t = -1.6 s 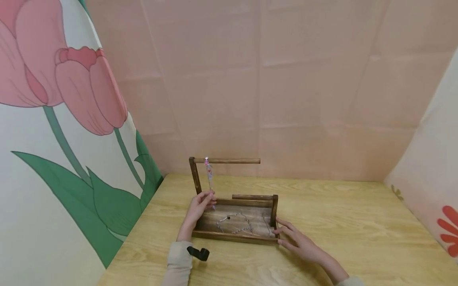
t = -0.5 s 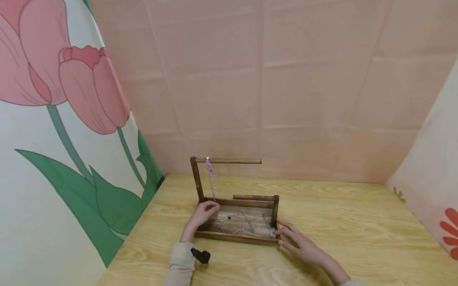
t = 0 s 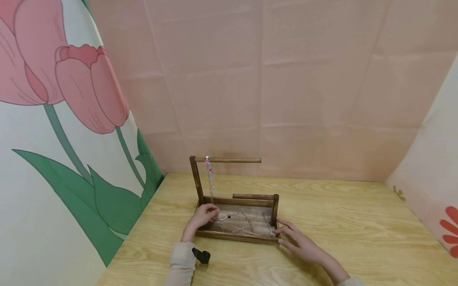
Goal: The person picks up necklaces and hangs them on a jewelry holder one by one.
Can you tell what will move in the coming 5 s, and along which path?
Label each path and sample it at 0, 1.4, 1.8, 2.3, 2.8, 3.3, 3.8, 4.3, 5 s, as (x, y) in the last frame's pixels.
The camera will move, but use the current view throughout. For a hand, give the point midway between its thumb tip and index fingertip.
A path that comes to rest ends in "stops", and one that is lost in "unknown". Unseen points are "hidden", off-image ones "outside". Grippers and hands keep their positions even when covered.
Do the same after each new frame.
silver chain necklace with white pearls: (234, 222) (234, 222) (234, 222) (235, 223) (236, 221) (232, 217) (225, 213) (223, 210) (222, 204)
left hand: (227, 210) (231, 221) (231, 222) (228, 220) (231, 210) (230, 202) (226, 194) (227, 193) (227, 187)

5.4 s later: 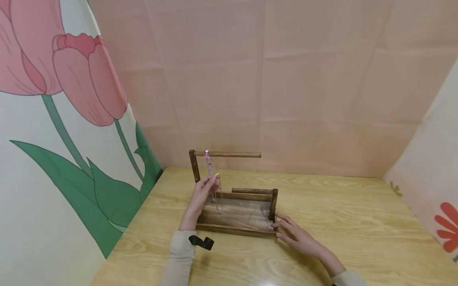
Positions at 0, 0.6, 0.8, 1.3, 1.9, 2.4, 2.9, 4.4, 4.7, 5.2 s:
silver chain necklace with white pearls: (218, 194) (222, 190) (222, 188) (225, 186) (229, 183) (235, 181) (236, 181) (255, 181) (259, 181) (260, 177)
left hand: (225, 178) (229, 175) (230, 173) (232, 172) (237, 168) (243, 166) (245, 166) (266, 166) (268, 166) (270, 161)

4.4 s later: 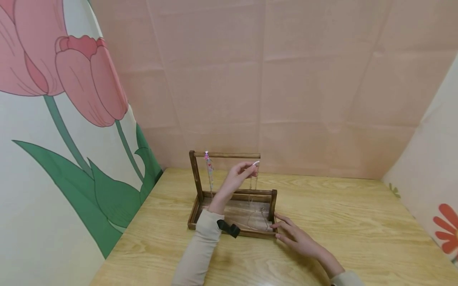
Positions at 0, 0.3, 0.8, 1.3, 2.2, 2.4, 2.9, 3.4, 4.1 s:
silver chain necklace with white pearls: (254, 182) (258, 182) (259, 178) (259, 175) (259, 170) (259, 169) (259, 169) (255, 169) (250, 170)
left hand: (265, 167) (267, 167) (270, 162) (271, 159) (271, 153) (270, 153) (268, 152) (264, 152) (260, 154)

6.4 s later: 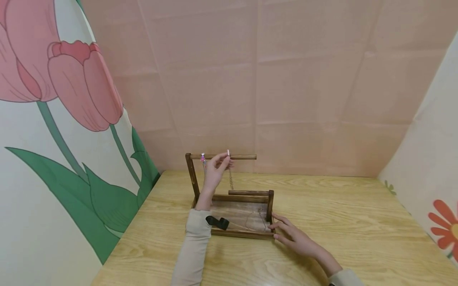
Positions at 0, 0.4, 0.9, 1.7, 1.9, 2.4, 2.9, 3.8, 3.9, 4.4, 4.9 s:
silver chain necklace with white pearls: (230, 172) (227, 172) (227, 171) (223, 175) (221, 177) (219, 177) (224, 174) stops
left hand: (238, 156) (234, 155) (234, 155) (230, 159) (229, 162) (228, 166) (230, 164) (227, 171) (227, 172) (228, 176) (231, 179)

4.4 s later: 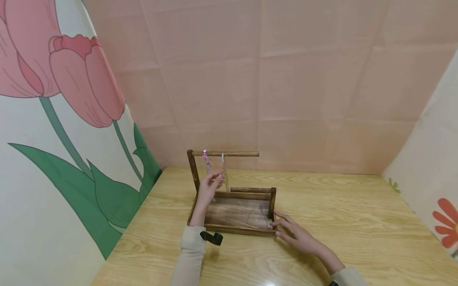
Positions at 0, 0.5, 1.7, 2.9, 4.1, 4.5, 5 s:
left hand: (230, 175) (233, 177) (241, 183) (248, 191) (255, 198) (256, 200) (257, 203)

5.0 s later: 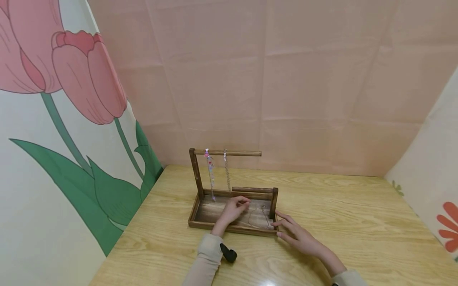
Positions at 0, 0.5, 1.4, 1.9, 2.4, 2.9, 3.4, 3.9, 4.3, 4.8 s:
thin necklace with small pendant: (254, 218) (254, 218) (254, 218) (254, 218) (254, 218) (254, 218) (252, 217) (252, 215) (252, 212) (250, 209)
left hand: (258, 203) (259, 207) (262, 211) (262, 212) (261, 212) (261, 210) (259, 206) (260, 203) (260, 200) (259, 198)

